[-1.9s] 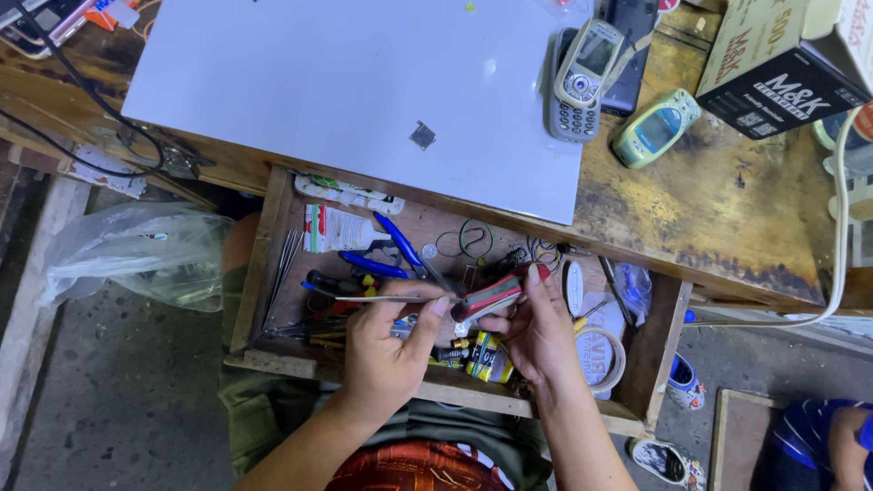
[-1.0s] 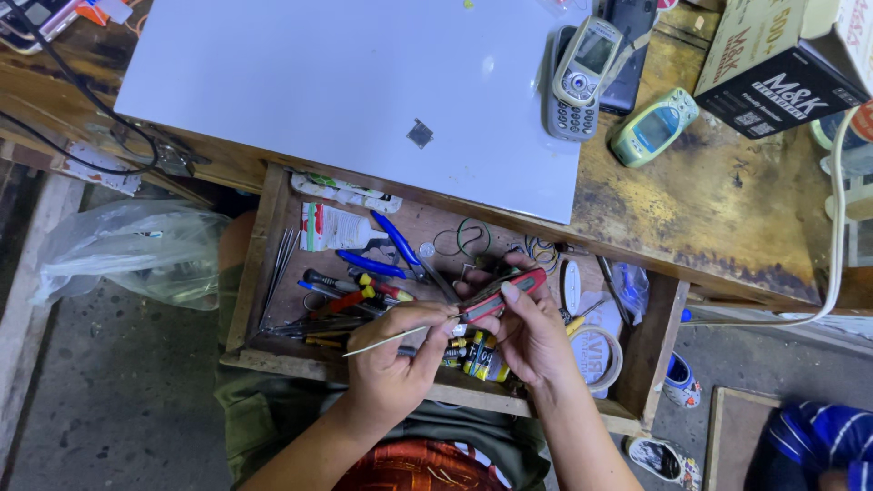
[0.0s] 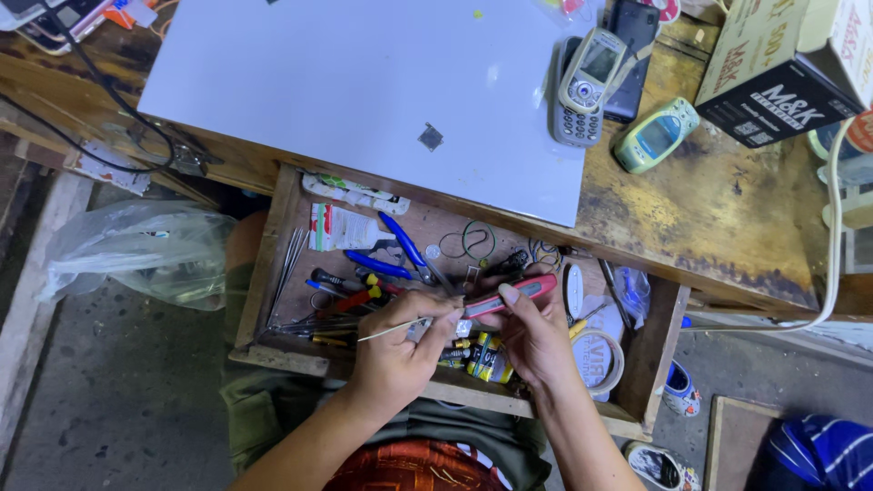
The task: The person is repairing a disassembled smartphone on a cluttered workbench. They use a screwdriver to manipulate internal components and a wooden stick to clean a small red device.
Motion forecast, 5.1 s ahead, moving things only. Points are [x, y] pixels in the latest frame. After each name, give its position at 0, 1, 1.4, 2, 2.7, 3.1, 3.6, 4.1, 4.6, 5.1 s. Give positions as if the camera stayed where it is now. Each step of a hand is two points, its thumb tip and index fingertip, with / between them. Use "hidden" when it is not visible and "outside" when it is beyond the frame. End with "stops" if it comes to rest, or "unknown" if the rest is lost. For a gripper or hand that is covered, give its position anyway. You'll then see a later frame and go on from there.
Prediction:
red and white mobile phone: [509, 296] [506, 298] [510, 295] [482, 295] [487, 296] [481, 308] [497, 306] [491, 331] stops
thin stick tool: [402, 326] hidden hidden [387, 284] [366, 275] [367, 275] [370, 277] [406, 365] [423, 373] [438, 367]
left hand: [456, 315]/[452, 305] [459, 321]/[460, 312] [465, 311]/[465, 307] [435, 297]/[426, 294] [415, 281]/[409, 278] [415, 279]/[407, 276] [417, 282]/[412, 278] [460, 359]/[455, 350] stops
right hand: [510, 292]/[522, 272] [486, 299]/[517, 277] [494, 294]/[522, 277] [487, 293]/[502, 266] [497, 295]/[501, 244] [486, 312]/[488, 271] [535, 284]/[487, 279] [524, 328]/[487, 295] [523, 332]/[484, 294] [516, 328]/[484, 293]

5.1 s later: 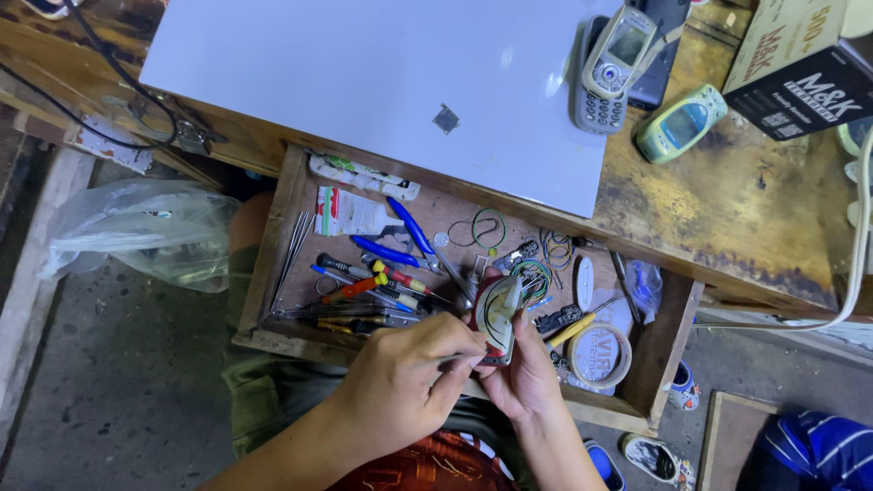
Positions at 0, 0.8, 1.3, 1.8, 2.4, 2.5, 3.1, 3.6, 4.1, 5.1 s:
thin stick tool: [450, 357] [425, 356] [428, 400] [413, 374] [435, 408] [426, 410] [407, 372] [434, 373] [458, 389] [451, 399]
left hand: [473, 357]/[469, 345] [473, 345]/[464, 336] [463, 343]/[469, 331] [456, 339]/[457, 333] [476, 364]/[486, 344] [476, 362]/[487, 341] [460, 351]/[456, 346] [480, 368]/[473, 361] [498, 389]/[489, 378] [483, 379]/[483, 370]
right hand: [528, 318]/[494, 281] [524, 304]/[497, 276] [515, 306]/[518, 281] [508, 309]/[523, 274] [517, 298]/[490, 294] [519, 296]/[493, 295] [539, 292]/[487, 275] [531, 312]/[487, 301] [531, 301]/[481, 284] [520, 296]/[480, 297]

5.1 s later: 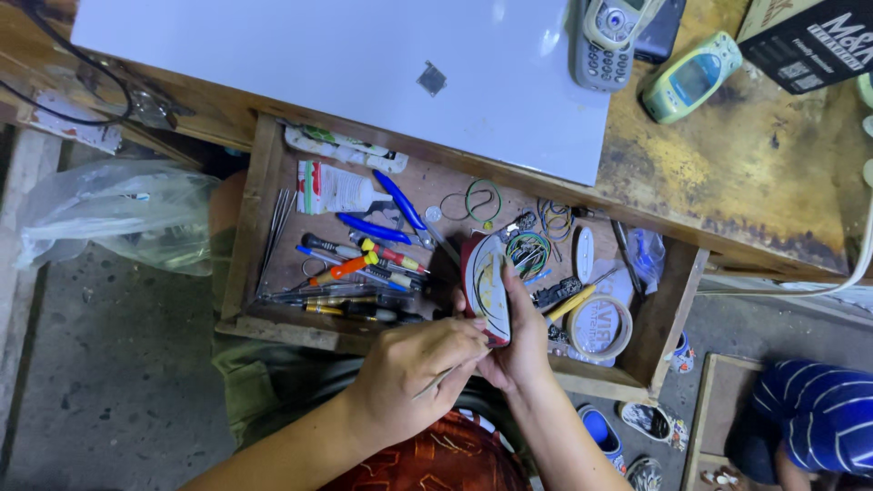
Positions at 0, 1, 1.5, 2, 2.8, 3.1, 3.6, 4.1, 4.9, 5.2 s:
red and white mobile phone: [486, 288] [469, 309] [478, 314] [481, 314] [472, 308] [470, 309] [468, 310] [463, 315] [452, 320] [452, 320]
thin stick tool: [442, 376] [375, 332] [388, 351] [395, 350] [405, 409] [377, 368] [391, 379] [382, 347] [373, 353] [374, 354]
left hand: [475, 354]/[474, 345] [440, 326]/[428, 314] [448, 332]/[436, 323] [448, 333]/[438, 326] [442, 334]/[430, 333] [438, 331]/[424, 325] [445, 344]/[430, 339] [425, 348]/[422, 336] stops
right hand: [512, 267]/[471, 270] [436, 335]/[475, 274] [427, 329]/[468, 294] [432, 324]/[472, 299] [436, 314]/[467, 296] [419, 325]/[464, 286] [424, 329]/[458, 278] [433, 333]/[449, 279] [415, 342]/[444, 283] [415, 344]/[444, 283]

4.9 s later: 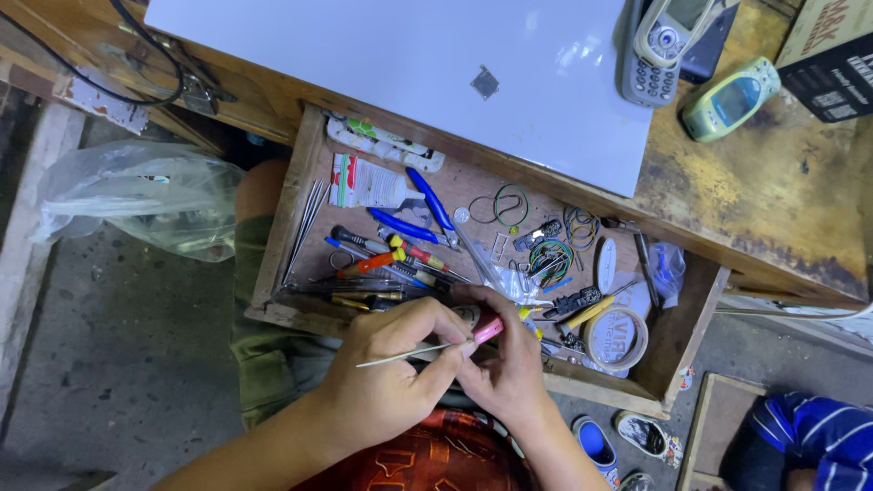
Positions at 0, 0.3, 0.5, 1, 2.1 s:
thin stick tool: [409, 355] [409, 356] [404, 355] [423, 379] [452, 425]
left hand: [462, 348]/[455, 337] [457, 349]/[453, 338] [457, 347]/[451, 339] [467, 353]/[465, 343] [464, 368]/[470, 349]

